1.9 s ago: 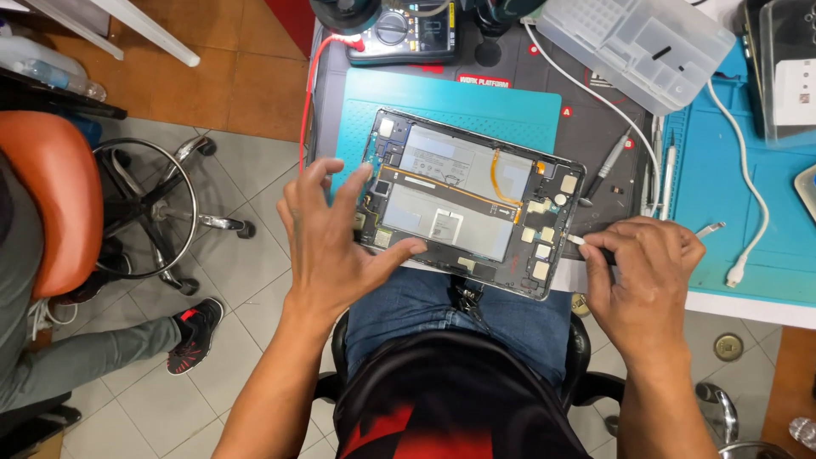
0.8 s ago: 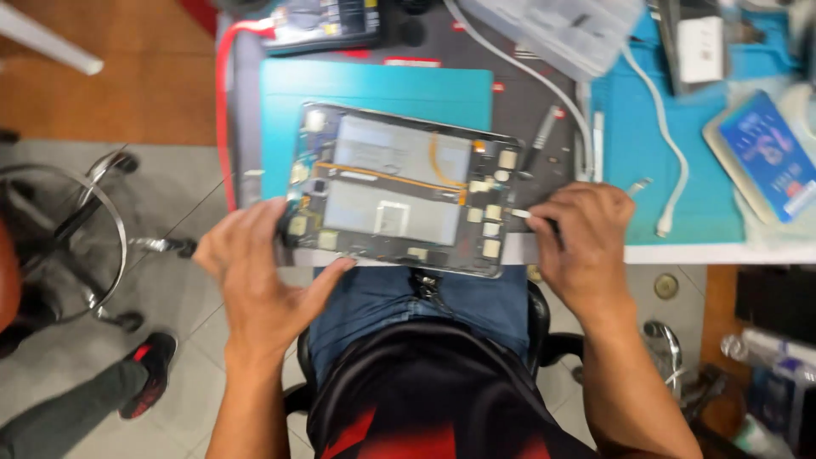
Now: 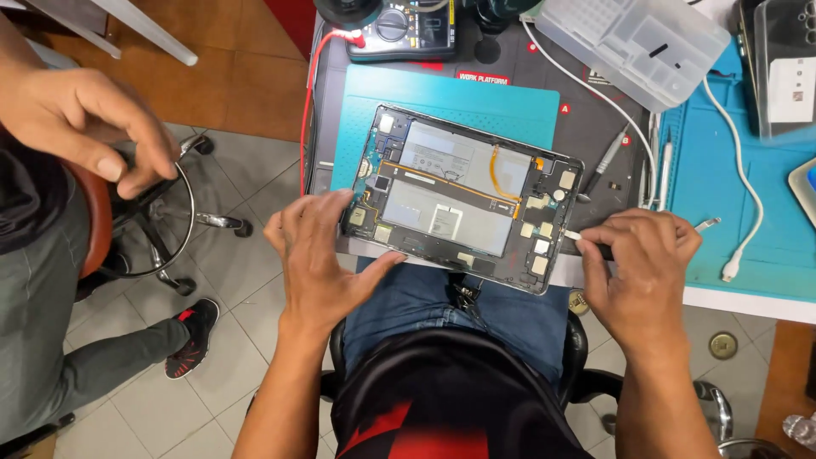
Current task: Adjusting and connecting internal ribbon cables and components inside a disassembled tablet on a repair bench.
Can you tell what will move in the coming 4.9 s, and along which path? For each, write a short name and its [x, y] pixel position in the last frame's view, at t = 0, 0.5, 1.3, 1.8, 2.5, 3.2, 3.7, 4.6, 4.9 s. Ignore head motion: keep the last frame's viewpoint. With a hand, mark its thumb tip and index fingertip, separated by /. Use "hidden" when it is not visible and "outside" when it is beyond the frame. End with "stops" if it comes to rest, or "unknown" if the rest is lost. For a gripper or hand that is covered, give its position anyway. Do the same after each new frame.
white cable with slim plug: [622, 115] [627, 111] [644, 118] [685, 126] [666, 113] stops
left hand: [406, 252]/[351, 195] [413, 254]/[357, 203] [413, 259]/[362, 211] [409, 260]/[359, 214] [315, 264]/[266, 231] [293, 256]/[252, 232] [287, 251]/[247, 229] [382, 85]/outside outside
right hand: [584, 236]/[586, 240] [592, 228]/[592, 236] [611, 224]/[613, 230] [672, 198]/[669, 207] [803, 238]/outside [798, 233]/outside [653, 225]/[654, 203] [668, 208]/[672, 211] [652, 213]/[657, 212]

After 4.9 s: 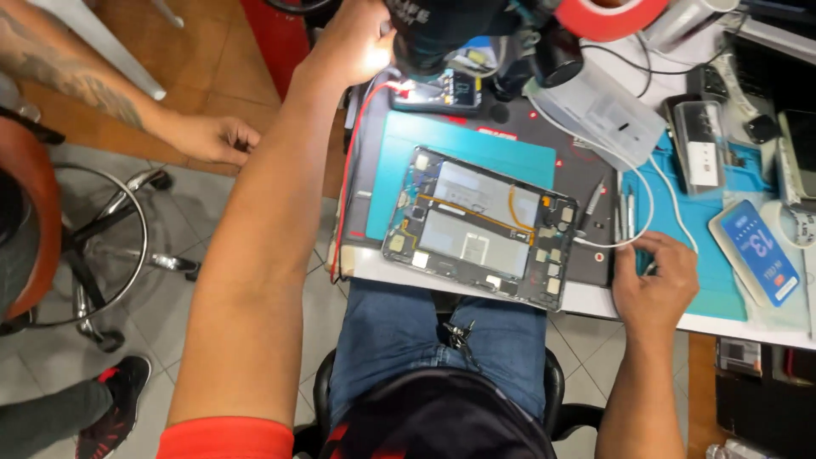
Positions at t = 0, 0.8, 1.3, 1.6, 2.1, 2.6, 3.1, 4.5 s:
metal tweezers: hidden hidden [348, 44] [264, 54] hidden hidden hidden hidden
right hand: [628, 245]/[631, 245] [622, 246]/[630, 249] [622, 245]/[630, 249] [618, 243]/[627, 247] [629, 268]/[653, 263] [539, 303]/[579, 277] [573, 285]/[613, 254] [582, 286]/[617, 259]

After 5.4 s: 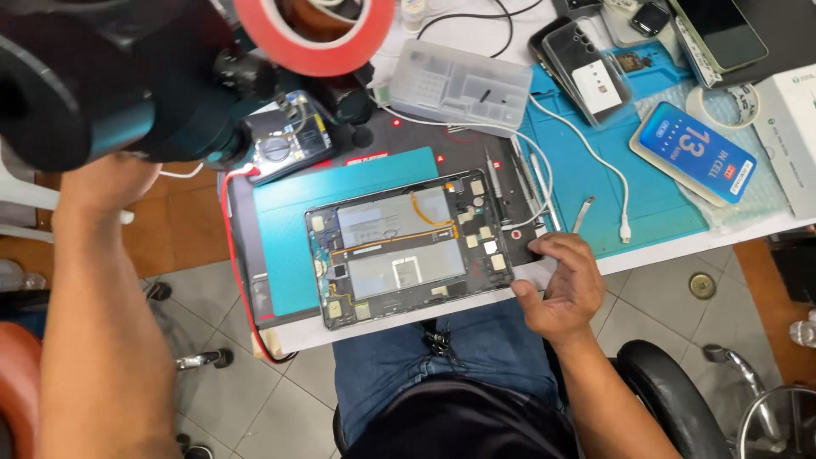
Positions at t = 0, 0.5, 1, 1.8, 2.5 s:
right hand: [514, 278]/[545, 246] [529, 284]/[555, 244] [550, 272]/[570, 240] [634, 209]/[636, 197] [620, 209]/[630, 202]

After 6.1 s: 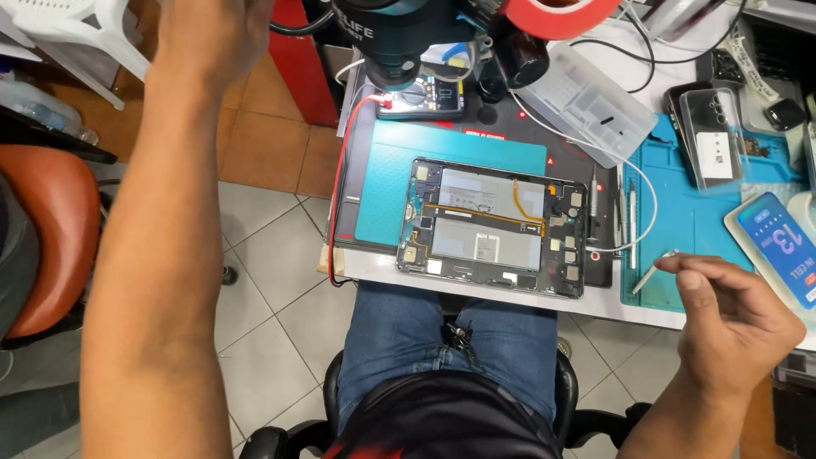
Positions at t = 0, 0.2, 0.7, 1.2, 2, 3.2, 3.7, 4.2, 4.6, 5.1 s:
opened tablet: [492, 228] [492, 228] [492, 228] [494, 225] [501, 222] [511, 220] [517, 214] [512, 213] [510, 214] [501, 227]
white charging cable with thick plug: hidden [287, 53] [325, 121] [334, 125] [336, 131] [336, 128] [335, 141] stops
left hand: [262, 29]/[269, 25] [314, 124]/[320, 112] [380, 195]/[377, 199] [384, 199]/[383, 205] [370, 199]/[374, 226] [396, 203]/[397, 211] [418, 210]/[437, 196] [435, 221]/[441, 205] [463, 258]/[436, 204] [444, 288]/[430, 208]
right hand: [682, 266]/[686, 261] [661, 266]/[665, 262] [607, 244]/[613, 244] [591, 246]/[599, 243] [607, 252]/[622, 241] [616, 244]/[622, 244] [609, 251]/[625, 248] [555, 243]/[564, 234] [539, 269]/[559, 222] [513, 300]/[566, 214]

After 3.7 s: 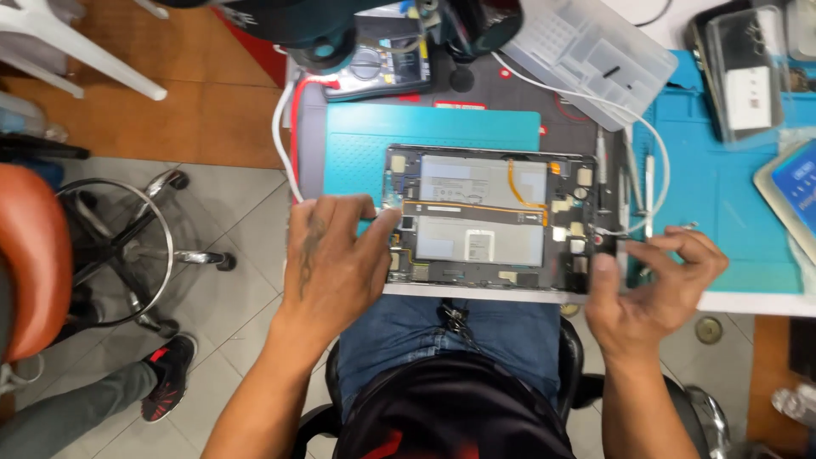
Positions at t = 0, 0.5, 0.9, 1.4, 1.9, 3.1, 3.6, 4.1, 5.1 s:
left hand: [373, 225]/[392, 208] [396, 233]/[401, 213] [434, 269]/[399, 208] [421, 294]/[395, 209] [440, 286]/[391, 217] [453, 293]/[400, 221] stops
right hand: [603, 252]/[622, 246] [538, 247]/[550, 232] [520, 280]/[543, 218] [497, 305]/[550, 212] [493, 300]/[540, 220] [494, 298]/[544, 227] stops

